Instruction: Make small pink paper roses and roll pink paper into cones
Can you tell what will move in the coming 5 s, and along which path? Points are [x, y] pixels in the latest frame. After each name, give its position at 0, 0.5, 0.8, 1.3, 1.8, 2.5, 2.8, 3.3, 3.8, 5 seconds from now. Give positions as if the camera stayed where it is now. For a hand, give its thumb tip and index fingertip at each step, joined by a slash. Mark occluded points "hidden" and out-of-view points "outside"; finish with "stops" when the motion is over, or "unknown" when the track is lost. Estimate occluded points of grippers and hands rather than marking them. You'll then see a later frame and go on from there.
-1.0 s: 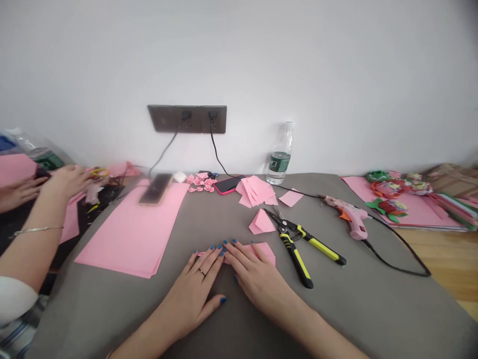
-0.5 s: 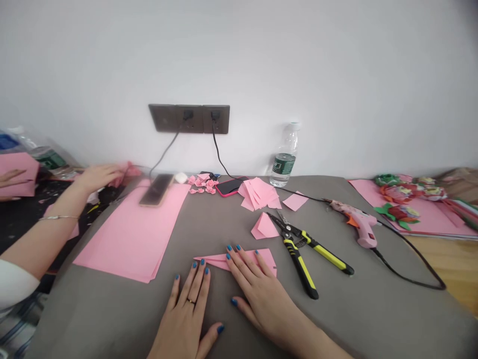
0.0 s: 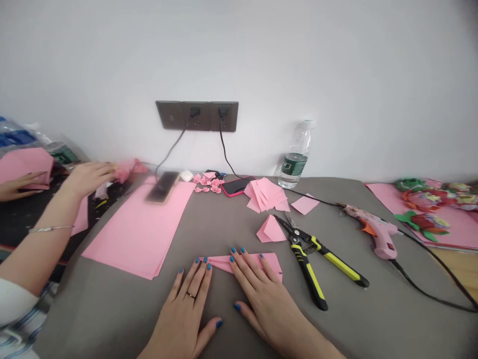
folded pink paper cone: [239, 265] [236, 265] [239, 265] [239, 264] [239, 266] [239, 265] [237, 263] [238, 264] [231, 263] [248, 263]
left hand: [216, 310]/[214, 271] [214, 311]/[213, 269] [213, 312]/[214, 272] [222, 313]/[211, 271] [212, 306]/[210, 269] [212, 307]/[211, 270] [204, 308]/[211, 273] [223, 306]/[219, 265] [226, 305]/[221, 263] [237, 309]/[235, 267]
right hand: [242, 294]/[228, 262] [242, 300]/[230, 265] [242, 303]/[229, 265] [243, 302]/[231, 266] [244, 303]/[230, 266] [244, 305]/[231, 266] [244, 306]/[229, 268] [244, 305]/[228, 269] [253, 280]/[231, 268] [243, 299]/[231, 270]

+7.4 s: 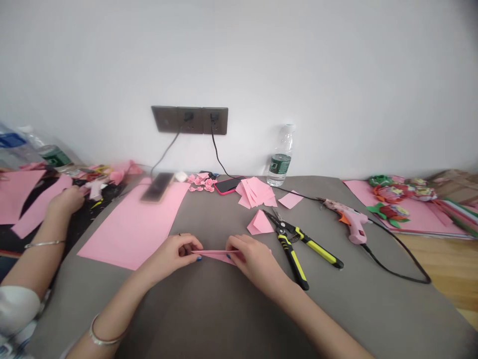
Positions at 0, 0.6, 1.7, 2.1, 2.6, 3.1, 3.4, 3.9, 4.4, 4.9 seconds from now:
folded pink paper cone: [221, 256] [221, 258] [225, 264] [225, 265] [228, 265] [228, 265] [230, 264] [242, 257] [249, 268] [253, 258]
left hand: [199, 254]/[201, 257] [198, 259]/[196, 266] [200, 261]/[202, 272] [197, 264]/[205, 273] [208, 319]/[213, 277] [215, 318]/[213, 275] [210, 276]/[215, 265] [223, 262]/[219, 268] [252, 282]/[247, 291] [250, 269]/[245, 297]
right hand: [234, 252]/[230, 257] [236, 255]/[231, 259] [234, 255]/[229, 264] [246, 276]/[226, 266] [238, 317]/[227, 268] [241, 313]/[227, 268] [240, 315]/[227, 268] [262, 284]/[248, 262] [252, 249]/[253, 279] [250, 245]/[254, 267]

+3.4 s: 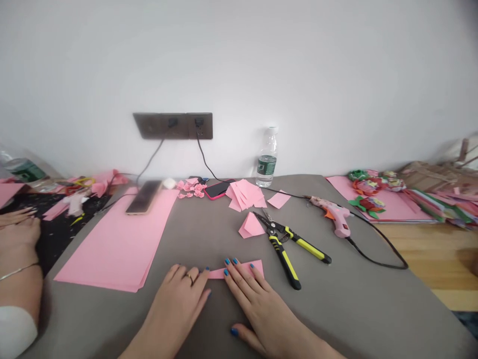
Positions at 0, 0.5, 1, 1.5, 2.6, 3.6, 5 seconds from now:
folded pink paper cone: [224, 272] [235, 264] [241, 276] [245, 265] [232, 260] [221, 250] [219, 264]
black and yellow snips: [280, 236] [280, 236] [280, 236] [280, 236] [281, 236] [294, 255] [274, 285]
left hand: [204, 288]/[208, 275] [216, 272]/[212, 279] [245, 292]/[241, 301] [242, 278]/[240, 308] [233, 268]/[242, 278] [234, 235]/[236, 248] [240, 246]/[242, 268]
right hand: [237, 325]/[221, 277] [256, 291]/[241, 270] [242, 257]/[246, 288] [240, 253]/[247, 275] [284, 254]/[291, 231] [306, 288]/[289, 258] [301, 328]/[258, 275]

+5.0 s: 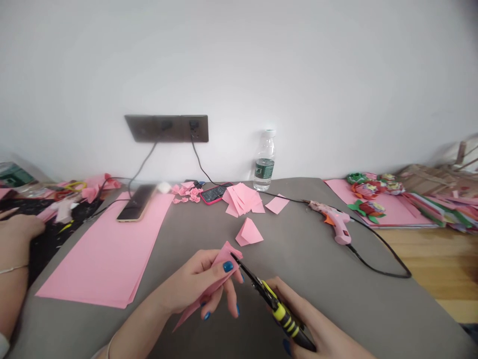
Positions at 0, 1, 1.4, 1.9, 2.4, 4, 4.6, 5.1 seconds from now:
folded pink paper cone: [213, 279] [217, 276] [235, 272] [246, 321] [236, 264] [218, 250] stops
black and yellow snips: [273, 300] [292, 262] [290, 249] stops
pink hot glue gun: [335, 217] [335, 217] [335, 217] [335, 217] [335, 217] [337, 218] [354, 219] [343, 236]
left hand: [235, 260]/[238, 283] [236, 258]/[239, 279] [227, 268]/[255, 280] [237, 332]/[261, 319] [234, 274]/[239, 272] [189, 260]/[195, 263] [181, 266]/[196, 264] [180, 266]/[185, 259]
right hand: [302, 350]/[255, 288] [290, 286]/[282, 255] [291, 257]/[294, 236] [252, 323]/[247, 312] [259, 254]/[262, 266] [337, 227]/[344, 239] [362, 227]/[362, 243] [335, 255]/[328, 273]

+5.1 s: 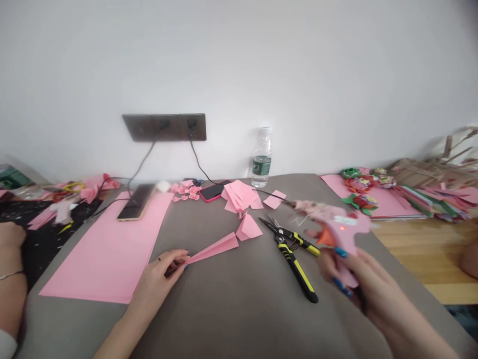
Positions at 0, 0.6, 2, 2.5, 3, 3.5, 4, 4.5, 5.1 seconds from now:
pink hot glue gun: [336, 225] [248, 264] [211, 264] [214, 261] [222, 259] [232, 255] [240, 252] [247, 251] [255, 248]
right hand: [329, 244]/[323, 262] [252, 279]/[249, 292] [214, 283]/[224, 297] [217, 280]/[228, 295] [223, 276]/[235, 293] [232, 272]/[243, 290] [240, 270]/[253, 288] [247, 268]/[258, 286] [254, 265]/[266, 283]

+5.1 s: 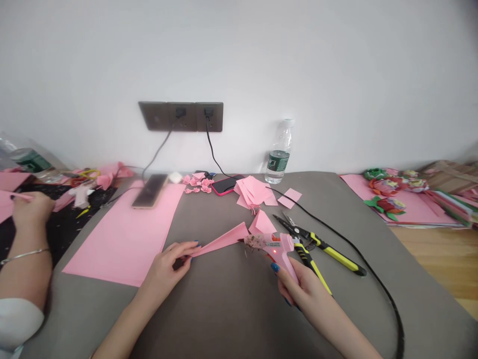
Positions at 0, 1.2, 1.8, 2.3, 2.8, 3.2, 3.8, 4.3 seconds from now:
pink hot glue gun: [275, 245] [288, 244] [396, 231] [387, 229] [377, 227] [370, 225] stops
left hand: [188, 256]/[199, 244] [187, 256]/[199, 245] [186, 257]/[199, 248] [185, 258]/[200, 252] [186, 260]/[201, 253] [185, 262]/[203, 252] [195, 251]/[214, 250] [210, 242]/[217, 254]
right hand: [271, 262]/[281, 280] [284, 264]/[300, 284] [391, 236]/[371, 238] unknown

